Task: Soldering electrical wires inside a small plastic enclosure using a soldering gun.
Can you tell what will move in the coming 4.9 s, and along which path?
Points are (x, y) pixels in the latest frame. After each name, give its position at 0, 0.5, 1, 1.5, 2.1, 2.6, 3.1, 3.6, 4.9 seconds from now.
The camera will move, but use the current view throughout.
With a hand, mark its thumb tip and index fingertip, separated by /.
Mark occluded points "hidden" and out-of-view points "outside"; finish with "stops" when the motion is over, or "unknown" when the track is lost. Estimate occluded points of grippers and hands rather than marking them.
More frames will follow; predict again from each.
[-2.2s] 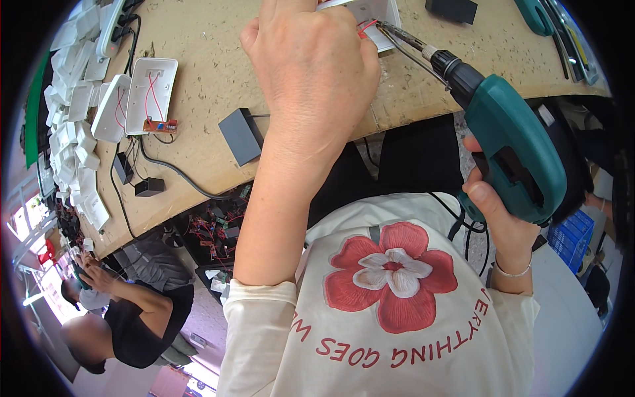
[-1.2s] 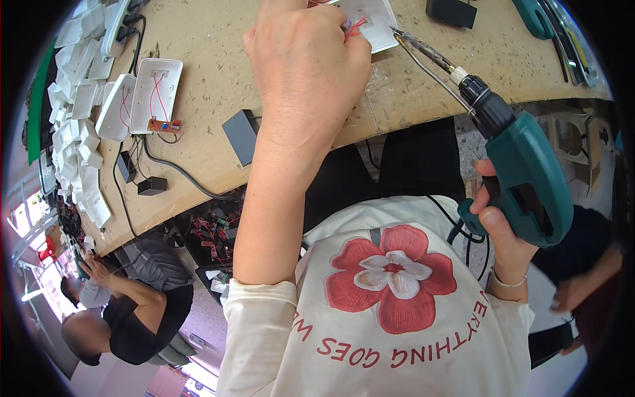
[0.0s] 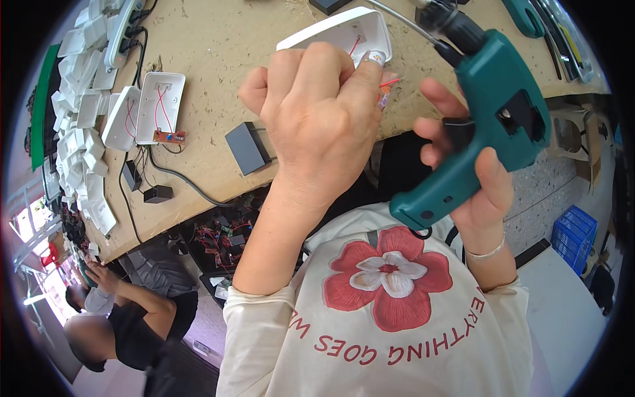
green soldering gun: (496, 99) (471, 74) (489, 76) (470, 65) (519, 113) (517, 165) (505, 159) (520, 178) (489, 82)
white plastic enclosure: (339, 36) (335, 41) (334, 40) (335, 42) (348, 39) (351, 41) (349, 40) (332, 36) (340, 50)
red wire: (389, 83) (392, 85) (372, 67) (381, 82) (353, 44) (353, 39) (354, 38) (364, 58) (361, 64)
left hand: (361, 89)/(368, 72) (364, 96)/(370, 81) (345, 82)/(349, 73) (358, 93)/(364, 86) (340, 61)/(333, 51) (341, 57)/(339, 41) (340, 56)/(339, 43) (339, 79)/(344, 63) (349, 88)/(345, 52)
right hand: (494, 151)/(457, 72) (469, 114)/(426, 60) (483, 116)/(441, 58) (468, 98)/(423, 51) (509, 160)/(481, 90) (484, 205)/(487, 138) (467, 201)/(476, 137) (485, 214)/(487, 156) (478, 120)/(450, 57)

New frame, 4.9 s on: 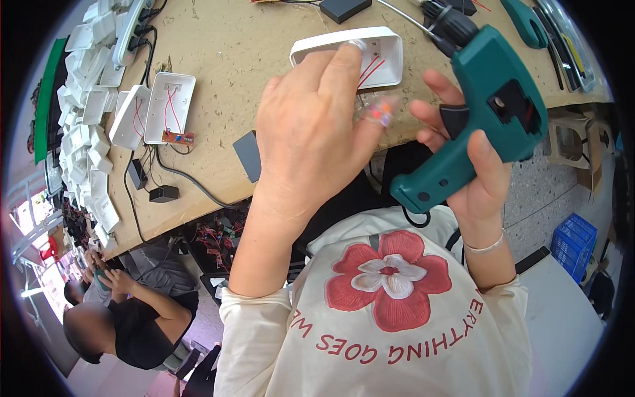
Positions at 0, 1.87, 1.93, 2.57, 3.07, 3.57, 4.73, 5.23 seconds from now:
green soldering gun: (496, 94) (534, 160) (531, 158) (515, 137) (512, 134) (514, 133) (519, 138) (514, 135)
white plastic enclosure: (352, 58) (372, 44) stops
red wire: (372, 72) (370, 44) stops
left hand: (359, 95)/(357, 61) (355, 56)/(353, 54) (354, 56)/(353, 53) (353, 56)/(354, 45) (357, 59)/(354, 56) stops
right hand: (485, 132)/(459, 68) (504, 200)/(505, 133) (499, 198)/(501, 133) (483, 178)/(485, 126) (481, 173)/(485, 136) (483, 174)/(489, 138) (485, 177)/(497, 122) (482, 178)/(492, 127)

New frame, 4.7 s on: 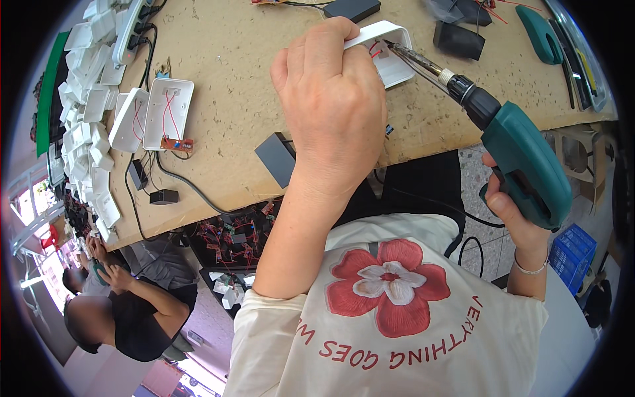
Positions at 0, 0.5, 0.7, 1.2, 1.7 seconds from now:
right hand: (485, 197)/(503, 140) (482, 197)/(496, 145) (483, 194)/(495, 146) (483, 197)/(495, 157) (481, 193)/(495, 156)

